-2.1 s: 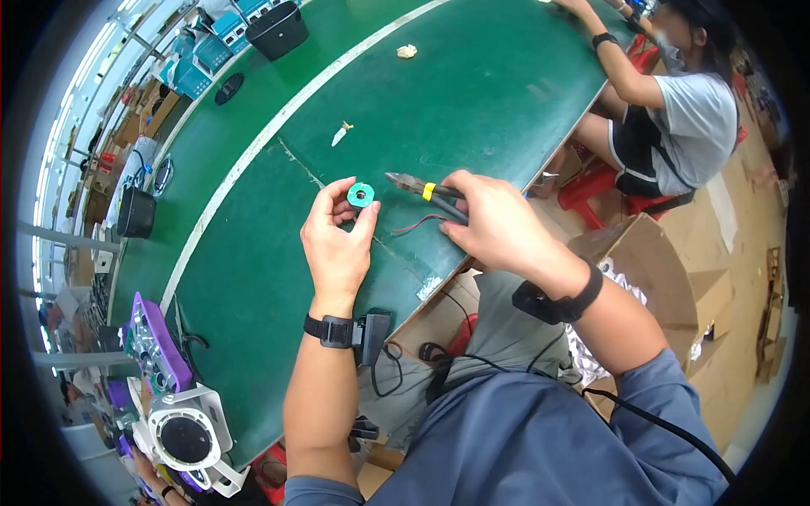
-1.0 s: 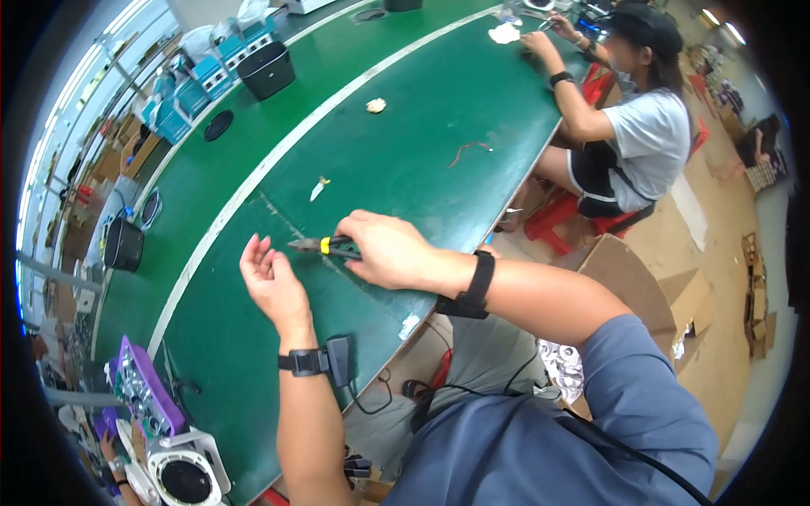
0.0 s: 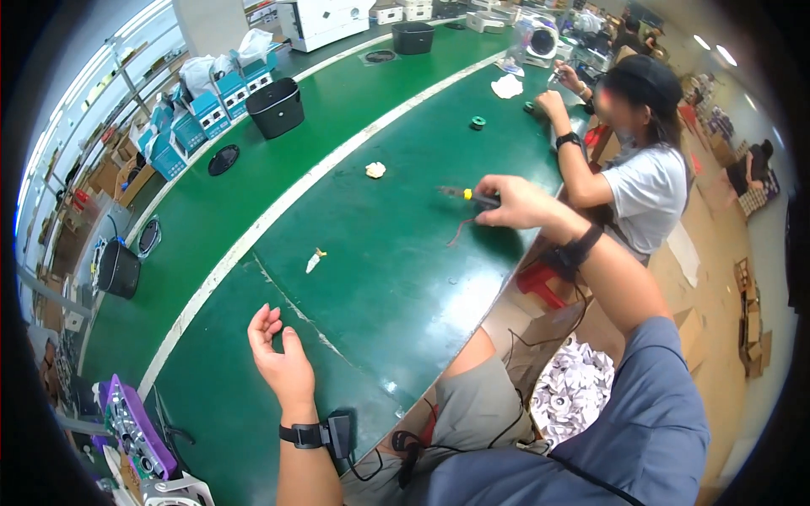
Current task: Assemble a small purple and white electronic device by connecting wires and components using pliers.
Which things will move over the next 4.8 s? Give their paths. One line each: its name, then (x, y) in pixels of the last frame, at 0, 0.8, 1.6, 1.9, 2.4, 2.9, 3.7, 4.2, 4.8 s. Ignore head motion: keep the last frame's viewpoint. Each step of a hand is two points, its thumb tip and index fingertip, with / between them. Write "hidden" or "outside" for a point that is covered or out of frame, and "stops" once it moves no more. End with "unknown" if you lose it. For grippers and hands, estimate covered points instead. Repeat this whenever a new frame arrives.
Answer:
yellow and black pliers: (468, 195) (421, 164) (275, 252) (296, 234) (289, 237) stops
left hand: (286, 331)/(267, 308) (296, 321)/(278, 303) (271, 321)/(262, 307) (298, 309)/(287, 298) (300, 309)/(297, 310) (294, 311)/(292, 306) (293, 313)/(291, 307) unknown
right hand: (484, 218)/(481, 194) (432, 198)/(423, 186) (276, 272)/(275, 255) (295, 264)/(291, 250) (293, 262)/(286, 250) (291, 251)/(284, 244) (287, 255)/(284, 246) stops

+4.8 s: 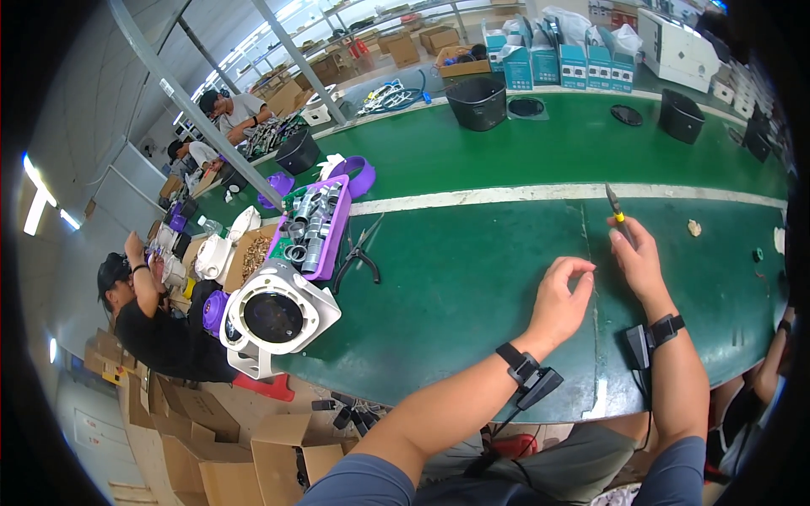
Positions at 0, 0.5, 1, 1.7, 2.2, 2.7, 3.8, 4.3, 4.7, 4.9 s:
yellow and black pliers: (619, 218) (612, 215) (592, 214) (593, 211) (593, 210) (593, 211) (608, 213) stops
purple plastic ring: (354, 175) (354, 175) (354, 175) (354, 175) (354, 175) (354, 175) (354, 175) (354, 175) (404, 163) (414, 166)
left hand: (587, 274)/(586, 268) (581, 274)/(581, 267) (557, 273)/(562, 267) (552, 263)/(558, 259) (551, 266)/(558, 263) (551, 266)/(558, 263) (576, 272)/(579, 267) (452, 182)/(443, 173) (423, 177)/(411, 166) (425, 174)/(416, 165)
right hand: (612, 232)/(608, 223) (607, 231)/(602, 223) (588, 233)/(591, 219) (590, 231)/(594, 225) (590, 232)/(594, 227) (590, 232)/(594, 226) (597, 234)/(598, 222) stops

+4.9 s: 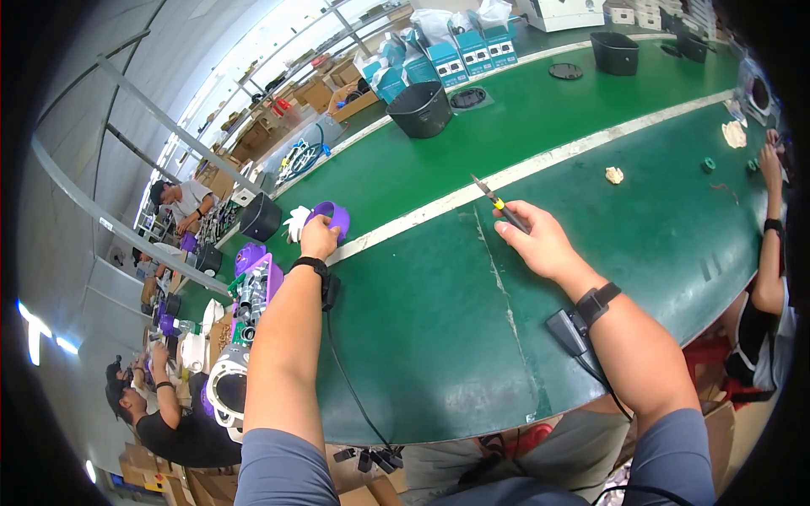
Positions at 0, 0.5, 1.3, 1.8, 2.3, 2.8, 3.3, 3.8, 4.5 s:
yellow and black pliers: (500, 205) (498, 205) (503, 208) (504, 209) (493, 207) (490, 196) (486, 184) (501, 191) (520, 185)
purple plastic ring: (328, 221) (424, 155) stops
white plastic fan impeller: (296, 223) (296, 223) (311, 214) (315, 212) (316, 201) (578, 187) hidden hidden hidden
left hand: (337, 227)/(328, 221) (351, 208)/(341, 197) (324, 224)/(291, 215) (322, 218)/(300, 212) (300, 199)/(313, 198) (534, 176)/(560, 178) (669, 338)/(662, 314) (317, 366)/(339, 362) unknown
right hand: (497, 226)/(500, 218) (500, 226)/(501, 217) (501, 230)/(503, 221) (502, 230)/(505, 223) (496, 229)/(500, 220) (487, 204)/(482, 182) (491, 205)/(490, 203) (500, 213)/(498, 210) (520, 199)/(509, 195)

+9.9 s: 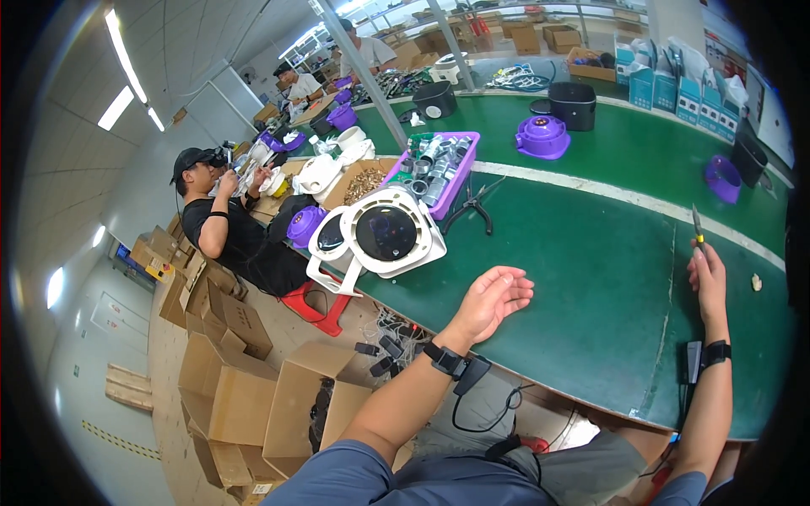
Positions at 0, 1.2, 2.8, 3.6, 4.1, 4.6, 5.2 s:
yellow and black pliers: (700, 239) (696, 243) (612, 352) (625, 367) (616, 366) (605, 370) (602, 362)
purple finned motor housing: (542, 137) (542, 137) (552, 293) (563, 295) (567, 295) (544, 295) (528, 281)
copper coil stator with wire: (540, 123) (540, 123) (557, 281) (577, 320) (583, 325) (576, 340) (562, 326)
right hand: (696, 251)/(691, 243) (690, 254)/(688, 250) (612, 376)/(624, 366) (617, 395)/(641, 376) (610, 392)/(628, 379) (597, 390)/(613, 389) (593, 391)/(620, 370)

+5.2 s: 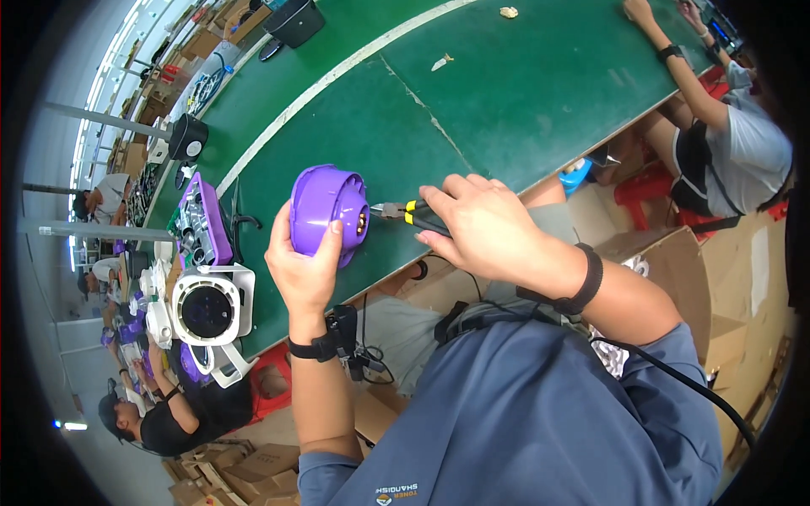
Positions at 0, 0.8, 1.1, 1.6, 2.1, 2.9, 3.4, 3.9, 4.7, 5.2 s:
yellow and black pliers: (410, 213) (390, 206) (397, 207) (463, 215) (515, 106) (489, 46) (526, 16) (491, 52) (482, 43) (479, 19)
purple finned motor housing: (330, 215) (326, 207) (326, 203) (240, 207) (310, 170) (327, 111) (325, 98) (322, 51) (327, 28) hidden
copper coil stator with wire: (362, 223) (358, 214) (360, 211) (421, 193) (482, 102) (552, 46) (583, 24) (583, 24) hidden hidden
left hand: (338, 221)/(303, 197) (334, 208)/(304, 186) (332, 205)/(299, 190) (236, 208)/(215, 210) (280, 170)/(283, 166) (329, 130)/(286, 133) (349, 125)/(294, 111) (337, 70)/(292, 66) (287, 177)/(299, 175) (290, 161)/(299, 162)
right hand: (431, 236)/(435, 198) (412, 231)/(412, 190) (412, 229)/(420, 198) (471, 210)/(471, 241) (545, 136)/(533, 92) (498, 69)/(501, 46) (534, 35)/(533, 15) (486, 63)/(491, 51) (478, 56)/(481, 41) (476, 39)/(485, 28)

